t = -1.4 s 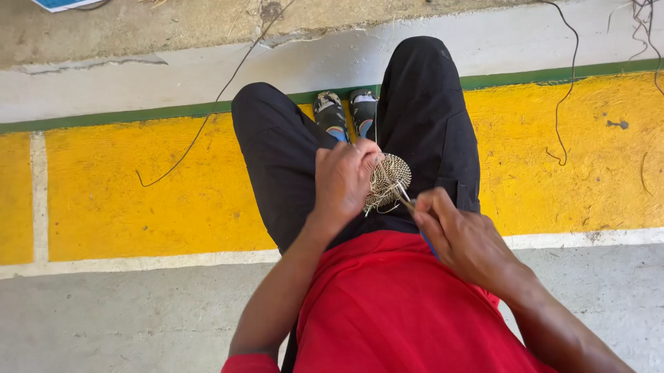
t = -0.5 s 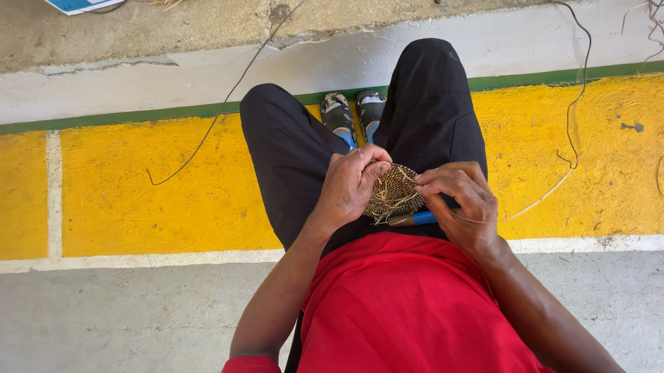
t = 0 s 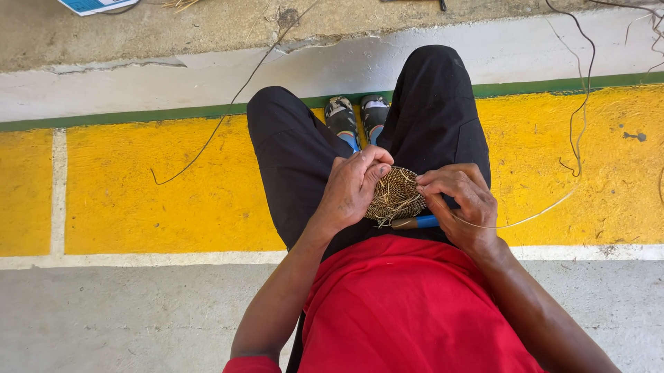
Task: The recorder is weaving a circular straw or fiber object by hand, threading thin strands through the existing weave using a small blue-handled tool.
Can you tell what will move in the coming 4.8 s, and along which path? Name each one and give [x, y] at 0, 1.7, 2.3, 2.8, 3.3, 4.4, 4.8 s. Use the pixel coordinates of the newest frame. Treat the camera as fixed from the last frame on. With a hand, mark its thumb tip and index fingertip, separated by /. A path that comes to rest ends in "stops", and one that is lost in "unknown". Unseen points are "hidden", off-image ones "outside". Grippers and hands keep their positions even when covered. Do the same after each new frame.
round woven fiber piece: [395, 194] [403, 202] [409, 203] [410, 204] [407, 200] [400, 198] [400, 199]
long pale fiber strand: [555, 204] [436, 242] [445, 126] [486, 110] [477, 103] [639, 177] [645, 177]
left hand: [390, 163]/[387, 162] [394, 186]/[402, 179] [392, 188]/[406, 184] [394, 190]/[410, 181] [402, 179]/[409, 174] [412, 191]/[413, 170] [409, 190]/[415, 169]
right hand: [420, 190]/[429, 189] [545, 90]/[526, 91] outside/[505, 19] outside [583, 94]/[619, 58] [415, 191]/[422, 184] [414, 189]/[418, 183]

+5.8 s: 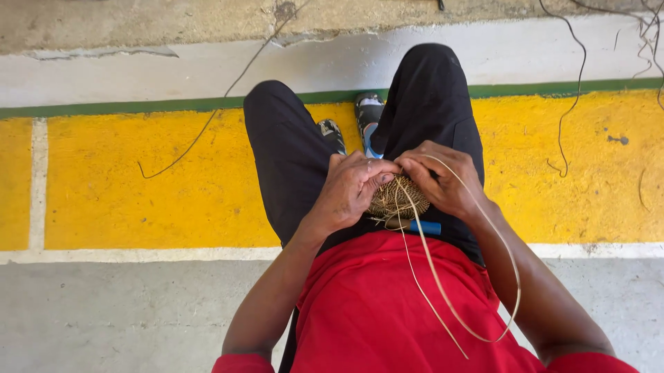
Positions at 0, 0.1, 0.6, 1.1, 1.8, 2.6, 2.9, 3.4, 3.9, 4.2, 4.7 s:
round woven fiber piece: [397, 198] [397, 198] [401, 203] [401, 201] [399, 198] [398, 200] [397, 199] [424, 207] stops
long pale fiber strand: [517, 285] [537, 291] [600, 143] [497, 178] [536, 270] [619, 40] outside [622, 80] [572, 52] [622, 102] [606, 85]
left hand: [389, 175]/[397, 170] [391, 176]/[398, 173] [388, 184]/[402, 181] [379, 182]/[398, 177] [393, 178]/[402, 168] [387, 174]/[402, 169] [390, 174]/[401, 170] [463, 200]/[469, 155] [456, 208]/[473, 205] [448, 179]/[455, 171] [441, 183]/[458, 163]
right hand: [402, 165]/[402, 159] [404, 160]/[407, 164] [429, 105]/[427, 126] [419, 87]/[430, 108] [434, 146]/[422, 138] [563, 58]/[522, 96] [661, 27]/[602, 85] [555, 96]/[518, 140] [503, 73]/[482, 113] [524, 129]/[492, 121] [466, 164]/[470, 149]

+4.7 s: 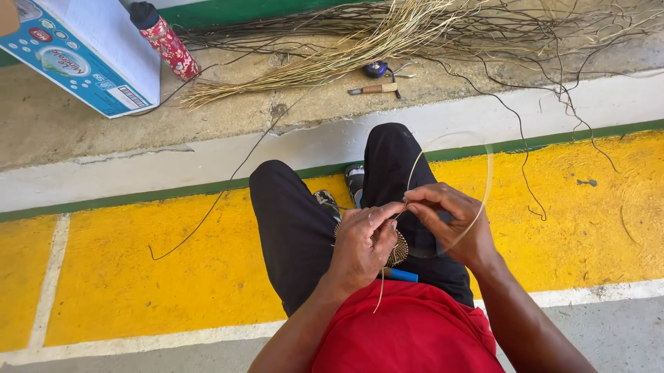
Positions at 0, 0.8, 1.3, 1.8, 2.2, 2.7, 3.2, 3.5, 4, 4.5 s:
round woven fiber piece: [388, 247] [388, 247] [388, 247] [388, 247] [370, 251] [362, 262] [364, 266] [362, 257] [364, 249] [365, 249]
long pale fiber strand: [482, 140] [476, 146] [466, 139] [477, 139] [435, 344] [448, 293] [498, 277] [423, 196] [384, 169] [390, 174]
left hand: [393, 224]/[402, 206] [389, 216]/[397, 209] [390, 220]/[398, 206] [389, 215]/[394, 202] [361, 207]/[363, 194] [355, 250]/[354, 246] [360, 259]/[361, 255] [351, 249]/[354, 241] [357, 238]/[359, 233] [356, 240]/[369, 233]
right hand: [411, 208]/[411, 196] [411, 219]/[413, 218] [403, 216]/[406, 204] [405, 217]/[410, 213] [382, 242]/[379, 230] [375, 241]/[369, 245] [384, 228]/[378, 225] [438, 108]/[437, 115] [371, 218]/[371, 215] [382, 242]/[377, 229]

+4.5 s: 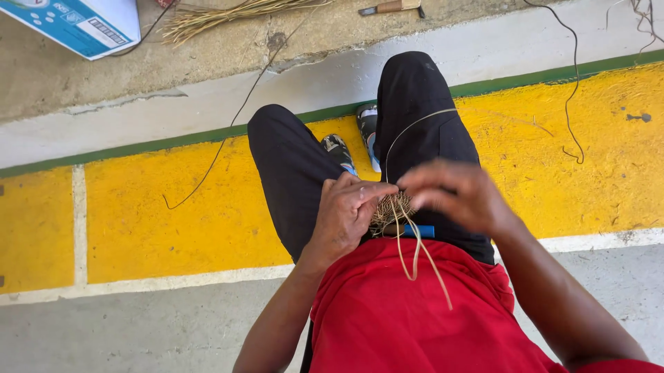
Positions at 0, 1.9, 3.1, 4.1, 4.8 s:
long pale fiber strand: [425, 117] hidden [463, 33] [382, 79] [396, 35]
left hand: [380, 197]/[395, 190] [378, 184]/[388, 179] [381, 192]/[388, 182] [380, 190]/[385, 182] [379, 190]/[379, 191]

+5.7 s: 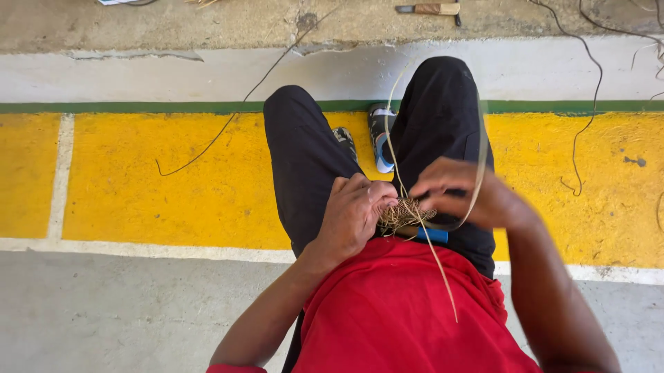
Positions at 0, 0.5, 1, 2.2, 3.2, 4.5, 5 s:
round woven fiber piece: [404, 214] [403, 213] [401, 207] [404, 210] [411, 212] [399, 204] [406, 201]
long pale fiber strand: [479, 114] [470, 318] [489, 310] [422, 230] [452, 194] [418, 95] [471, 112]
left hand: [388, 202]/[393, 196] [392, 208]/[392, 203] [396, 196]/[396, 189] [397, 192]/[415, 185] [400, 198]/[418, 190] [404, 179]/[404, 177] [396, 178]/[406, 169]
right hand: [419, 193]/[415, 182] [401, 195]/[397, 194] [413, 191]/[412, 184] [415, 151]/[405, 155] [427, 146]/[418, 148] [419, 187]/[413, 186] [425, 192]/[429, 186]

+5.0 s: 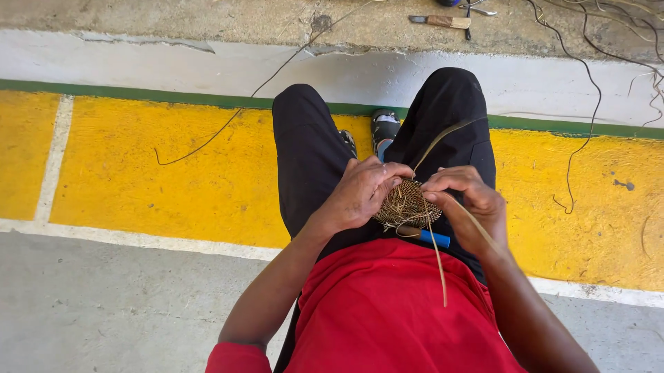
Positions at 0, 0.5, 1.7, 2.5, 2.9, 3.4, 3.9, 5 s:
round woven fiber piece: [408, 205] [405, 205] [389, 225] [403, 225] [406, 221] [409, 205] stops
long pale fiber strand: [477, 121] [630, 89] [534, 342] [582, 213] [456, 176] [459, 108] [452, 102] [439, 119]
left hand: [400, 182]/[409, 174] [399, 183]/[409, 176] [391, 245]/[367, 227] [391, 212]/[397, 204] [397, 201]/[400, 199] [409, 182]/[411, 181] [407, 186]/[414, 184] [408, 191]/[426, 188]
right hand: [428, 197]/[433, 191] [424, 192]/[429, 187] [414, 256]/[416, 237] [425, 208]/[418, 204] [444, 165]/[424, 168] [426, 170]/[423, 158] [435, 161]/[437, 161] [469, 72]/[459, 70]

